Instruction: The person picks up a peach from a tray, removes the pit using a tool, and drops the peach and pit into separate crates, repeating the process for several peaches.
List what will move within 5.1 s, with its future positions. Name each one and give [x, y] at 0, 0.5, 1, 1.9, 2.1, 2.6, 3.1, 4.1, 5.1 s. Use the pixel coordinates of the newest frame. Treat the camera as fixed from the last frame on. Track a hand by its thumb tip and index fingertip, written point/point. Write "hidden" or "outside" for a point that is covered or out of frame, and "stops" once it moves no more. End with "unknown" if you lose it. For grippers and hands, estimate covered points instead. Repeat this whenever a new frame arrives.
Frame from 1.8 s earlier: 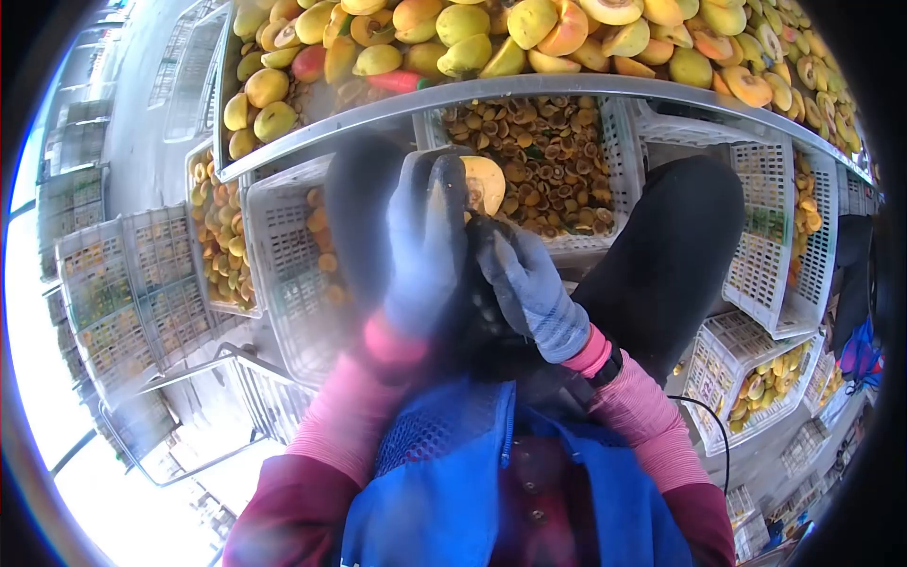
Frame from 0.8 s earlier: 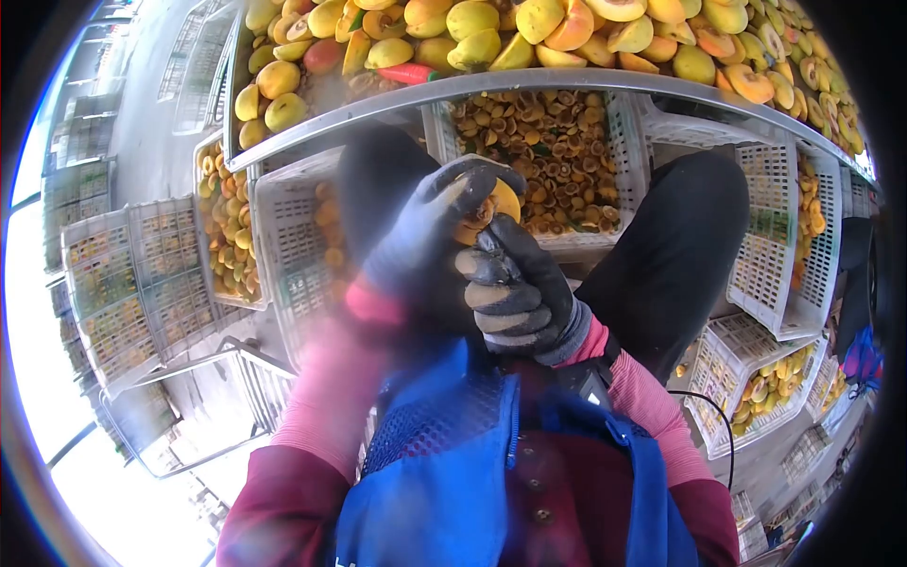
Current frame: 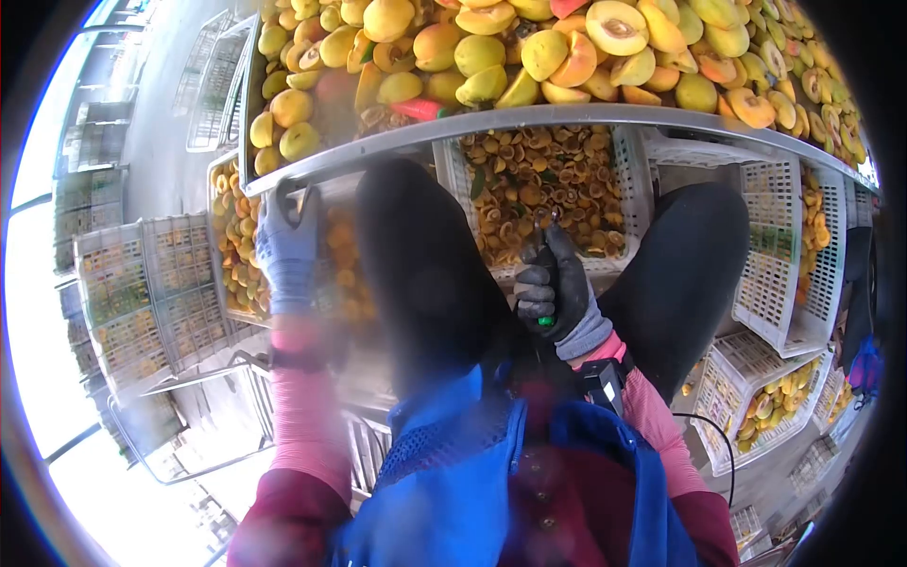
metal pitting tool with green handle: [548, 244] [555, 208] [498, 220] [508, 261] [511, 261] [511, 272] [518, 268] [509, 295] [520, 235]
yellow-green peach half: [400, 89] [391, 84] [479, 194] [499, 233] [499, 230] [501, 247] [517, 243] [512, 255] hidden
yellow peach half: [368, 88] [368, 88] [368, 88] [368, 88] [368, 88] [368, 88] [368, 88] [368, 88] [343, 95]
left hand: [317, 193]/[293, 185] [399, 96]/[396, 71] [487, 190]/[463, 156] [471, 210]/[480, 197] [466, 204]/[491, 202] [478, 217]/[498, 218] [508, 217]/[512, 222] [510, 243]/[520, 244] [362, 95]/[334, 84]
right hand: [552, 229]/[543, 254] [562, 204]/[541, 234] [490, 240]/[495, 213] [512, 273]/[522, 248] [510, 274]/[518, 254] [507, 289]/[513, 260] [519, 282]/[507, 275] [527, 274]/[519, 319] [532, 231]/[506, 269]

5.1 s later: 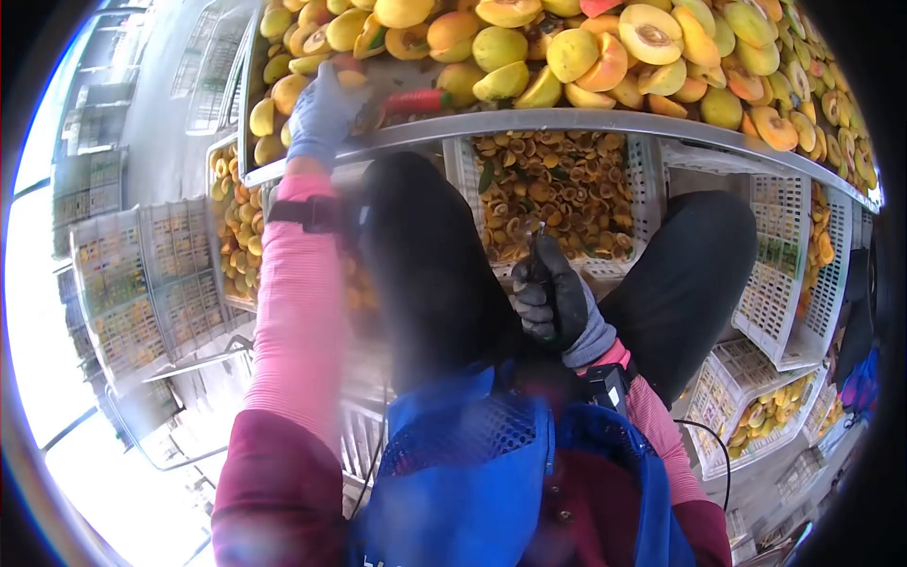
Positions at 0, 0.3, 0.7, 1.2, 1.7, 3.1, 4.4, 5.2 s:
metal pitting tool with green handle: [534, 244] [506, 218] [517, 258] [526, 280] [522, 301] [478, 233] [528, 296] [531, 224]
yellow peach half: [350, 84] [484, 171] [513, 223] [525, 244] [527, 261] hidden hidden hidden
red-skinned peach half: [344, 64] [344, 64] [344, 64] [344, 64] [344, 64] [449, 210] [528, 257] hidden
yellow peach half: hidden hidden hidden hidden hidden [344, 65] [344, 65] [319, 45]
peach pit: hidden hidden hidden hidden hidden [459, 215] [523, 262] [527, 204]
left hand: [370, 84]/[340, 72] [467, 152]/[466, 137] [498, 205]/[505, 189] [512, 228]/[517, 207] [511, 236]/[533, 236] [440, 183]/[426, 150] [503, 216]/[531, 227] [354, 61]/[336, 33]
right hand: [547, 240]/[517, 279] [520, 239]/[503, 226] [508, 276]/[506, 254] [536, 281]/[515, 299] [538, 278]/[537, 329] [483, 247]/[476, 239] [547, 276]/[535, 328] [540, 216]/[516, 253]

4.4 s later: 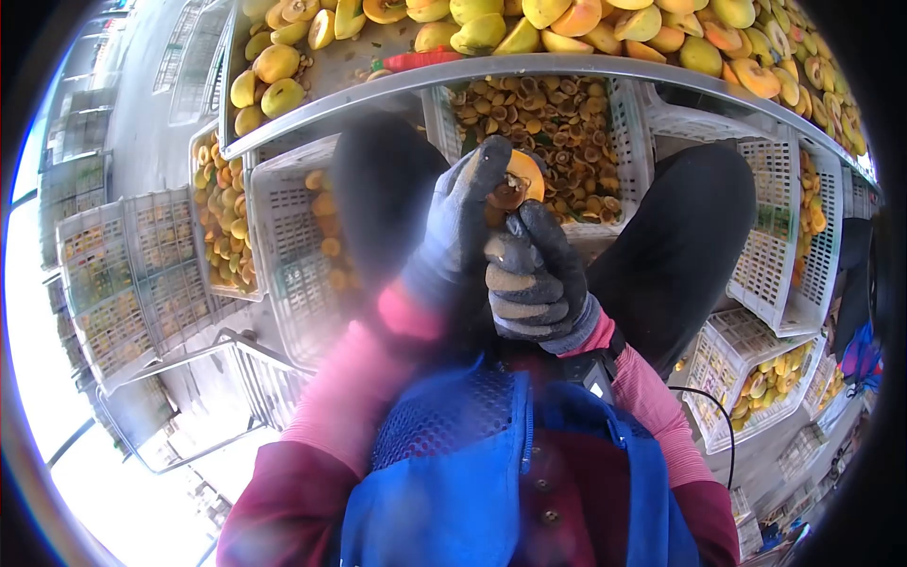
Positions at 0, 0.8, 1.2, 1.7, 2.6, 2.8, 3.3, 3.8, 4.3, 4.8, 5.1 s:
metal pitting tool with green handle: [516, 224] [515, 167] [470, 129] [487, 165] [515, 229] [537, 196] [521, 166] [463, 148] [484, 194] [495, 205] [488, 195]
yellow peach half: [322, 28] [300, 14] [401, 100] [456, 151] [505, 187] [449, 189] hidden hidden hidden hidden hidden
yellow-green peach half: [349, 18] [349, 18] [349, 18] [349, 18] [349, 18] [349, 18] [341, 11] [444, 118] [474, 161] [489, 172] [482, 159]
peach pit: [507, 190] [510, 148] [448, 115] hidden hidden hidden hidden hidden hidden hidden hidden
peach pit: hidden hidden [398, 105] [452, 151] [502, 193] [522, 168] hidden hidden hidden hidden hidden
left hand: [483, 145]/[514, 158] [334, 28]/[316, 4] [382, 97]/[375, 61] [447, 129]/[449, 108] [487, 159]/[506, 158] [400, 167]/[420, 156] [354, 13]/[341, 8] [428, 123]/[419, 80] [459, 188]/[459, 129] [470, 168]/[469, 143] [451, 148]/[458, 140]
right hand: [535, 205]/[526, 256] [524, 161]/[500, 195] [492, 137]/[474, 192] [478, 187]/[477, 162] [537, 198]/[525, 259] [563, 175]/[546, 228] [531, 159]/[503, 199] [467, 164]/[460, 164] [481, 213]/[481, 195] [495, 219]/[478, 218] [486, 226]/[494, 188]

